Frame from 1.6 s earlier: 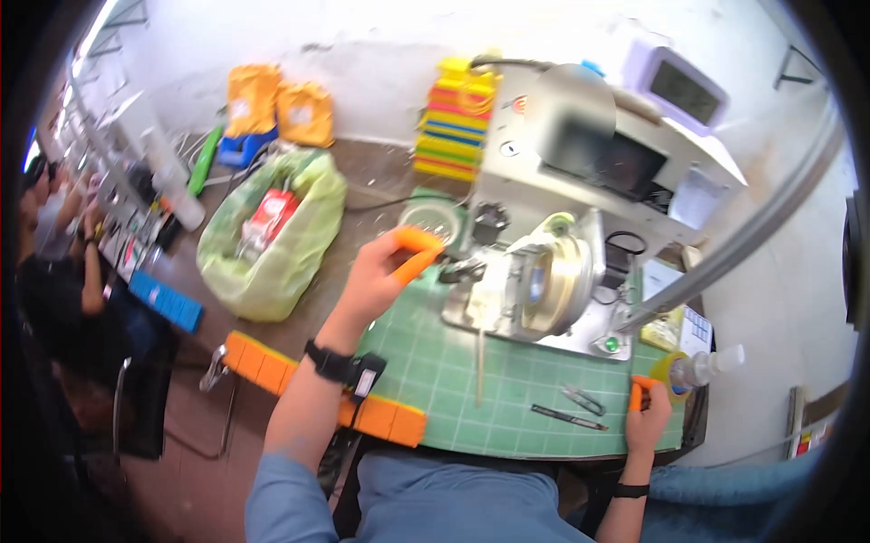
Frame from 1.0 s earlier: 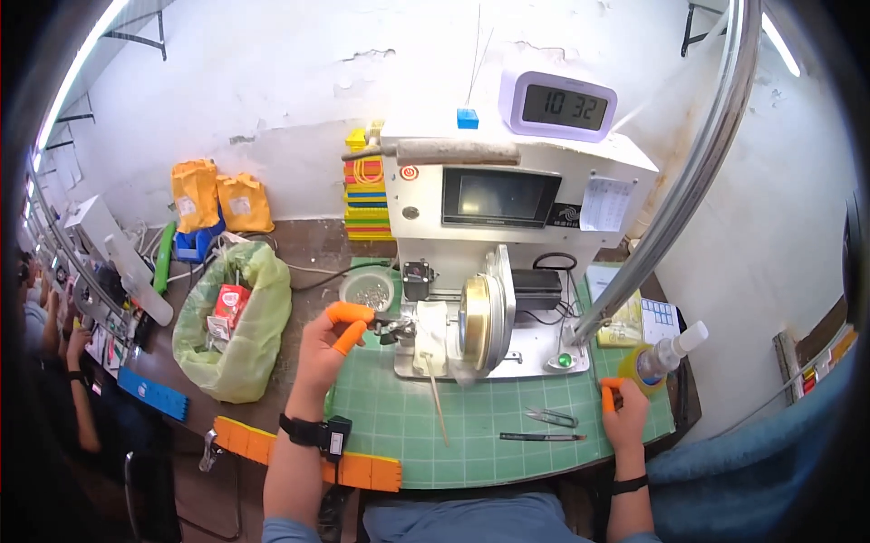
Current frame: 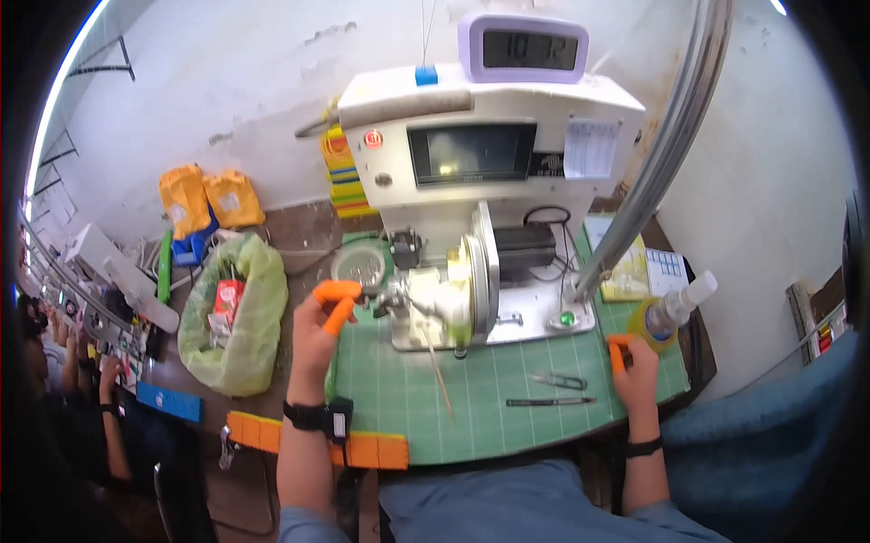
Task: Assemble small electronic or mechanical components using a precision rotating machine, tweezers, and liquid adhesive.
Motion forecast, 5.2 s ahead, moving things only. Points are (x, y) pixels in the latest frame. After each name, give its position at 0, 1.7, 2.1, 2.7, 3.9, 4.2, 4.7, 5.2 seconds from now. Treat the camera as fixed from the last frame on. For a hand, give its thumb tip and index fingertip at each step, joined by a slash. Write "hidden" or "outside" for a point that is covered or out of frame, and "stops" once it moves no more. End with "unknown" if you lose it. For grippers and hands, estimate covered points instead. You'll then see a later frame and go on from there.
small metal thread snips: (559, 380) (559, 380) (559, 380) (562, 388) (425, 339) (426, 339) (425, 338) hidden
left hand: (356, 315)/(359, 302) (337, 311)/(343, 297) (354, 319)/(356, 303) (379, 311)/(381, 296) unknown
right hand: (616, 363)/(615, 355) outside (557, 474)/(530, 445) (574, 397)/(565, 374) (438, 326)/(404, 345) (440, 322)/(407, 336) (442, 323)/(405, 333) (439, 324)/(412, 340)

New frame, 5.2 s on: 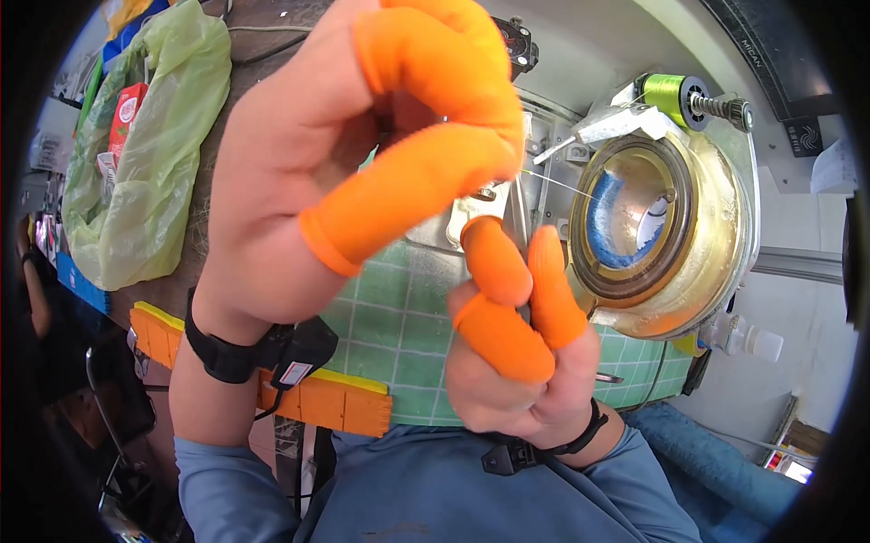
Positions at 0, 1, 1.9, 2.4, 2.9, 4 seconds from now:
right hand: (551, 235)/(509, 281) (583, 387)/(558, 386) (554, 393)/(552, 353) (548, 174)/(531, 141) (534, 155)/(526, 139) (480, 180)/(482, 148)

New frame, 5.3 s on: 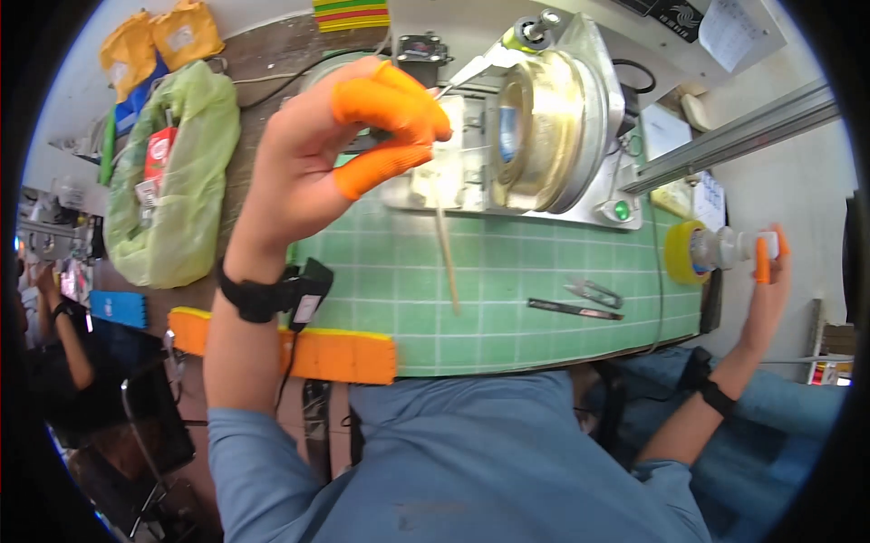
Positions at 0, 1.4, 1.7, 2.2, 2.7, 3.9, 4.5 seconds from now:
white glue bottle with nozzle: (768, 246) (604, 101) (628, 105) (609, 82) (601, 80) (607, 92) (679, 371)
small metal hook with thin line: (438, 149) hidden hidden (458, 177) (455, 172) (459, 172) hidden
left hand: (425, 162)/(419, 142) (462, 178)/(455, 156) (451, 184)/(456, 153) (442, 187)/(434, 167) (440, 190)/(428, 167) (439, 193)/(428, 169) (398, 189)/(376, 174)
right hand: (761, 249)/(769, 229) (621, 97)/(593, 66) (672, 94)/(615, 52) (633, 98)/(635, 5) (618, 83)/(619, 2) (615, 90)/(627, 10) (650, 405)/(670, 321)

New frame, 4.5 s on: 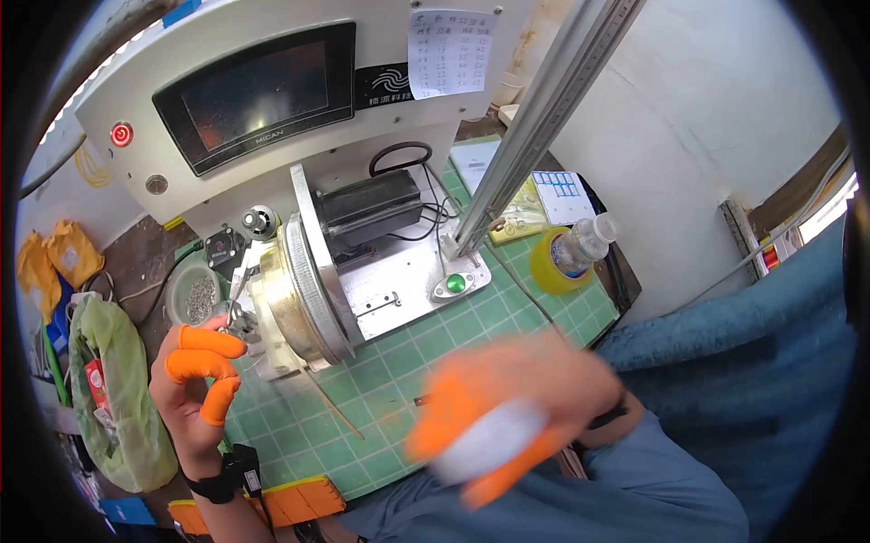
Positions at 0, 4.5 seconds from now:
left hand: (242, 380)/(224, 375) (257, 360)/(242, 353)
right hand: (486, 472)/(438, 417) (638, 214)/(638, 203)

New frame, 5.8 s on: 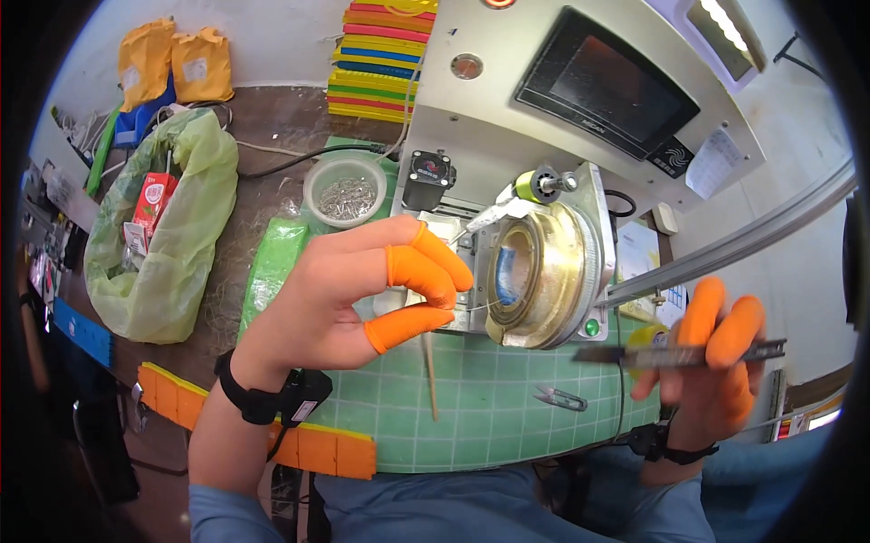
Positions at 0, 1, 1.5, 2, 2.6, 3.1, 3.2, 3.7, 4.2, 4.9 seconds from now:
black utility knife: (680, 354) (657, 324) (619, 321) (619, 332) (616, 347) (568, 395) hidden hidden hidden (539, 430)
left hand: (443, 318)/(434, 305) (444, 322)/(435, 310) (444, 322)/(435, 306) (443, 321)/(435, 303) (444, 326)/(435, 308) (480, 303)/(473, 284) (471, 290)/(462, 271) (470, 283)/(454, 278) (495, 288)/(500, 280) unknown
right hand: (720, 381)/(711, 360) (697, 351)/(688, 297) (525, 361)/(552, 287) (515, 358)/(540, 300) (541, 388)/(563, 321) (576, 413)/(575, 397) (569, 412)/(568, 399) (600, 345)/(610, 326) (655, 289)/(661, 288) (630, 338)/(624, 329)

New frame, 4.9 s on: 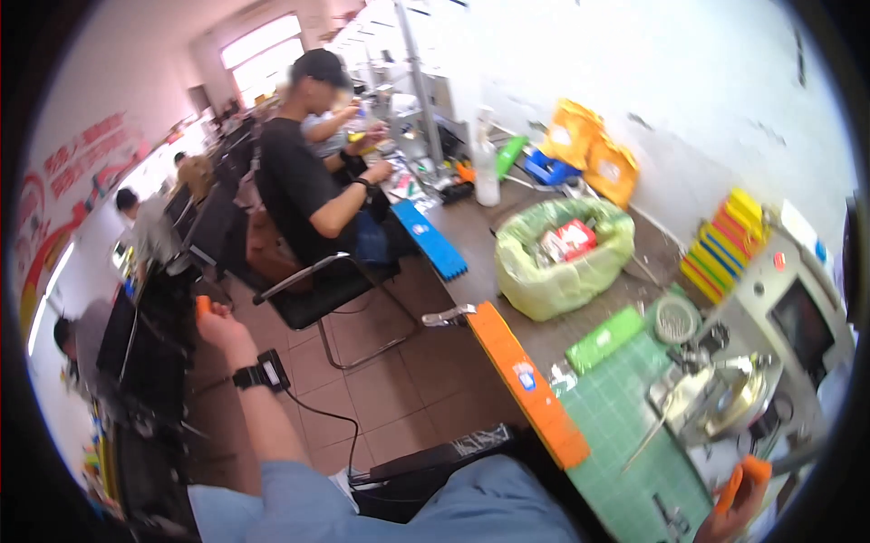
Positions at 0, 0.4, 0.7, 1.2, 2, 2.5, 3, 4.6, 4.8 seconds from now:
small metal hook with thin line: hidden hidden (626, 509) (629, 506) (624, 513) (617, 510) (592, 508) hidden hidden
left hand: (202, 302)/(201, 295) (591, 444)/(590, 430) (610, 518)/(614, 497) (615, 512)/(622, 493) (612, 512)/(622, 499) (596, 513)/(603, 497) (579, 511)/(585, 494) (381, 313)/(381, 294) (462, 381)/(459, 374)
right hand: (743, 470)/(743, 465) outside/(665, 505) (622, 529)/(660, 495) (617, 504)/(642, 492) (608, 514)/(631, 501) (613, 508)/(623, 500) (613, 511)/(598, 498) (512, 421)/(507, 389) (512, 419)/(507, 378)

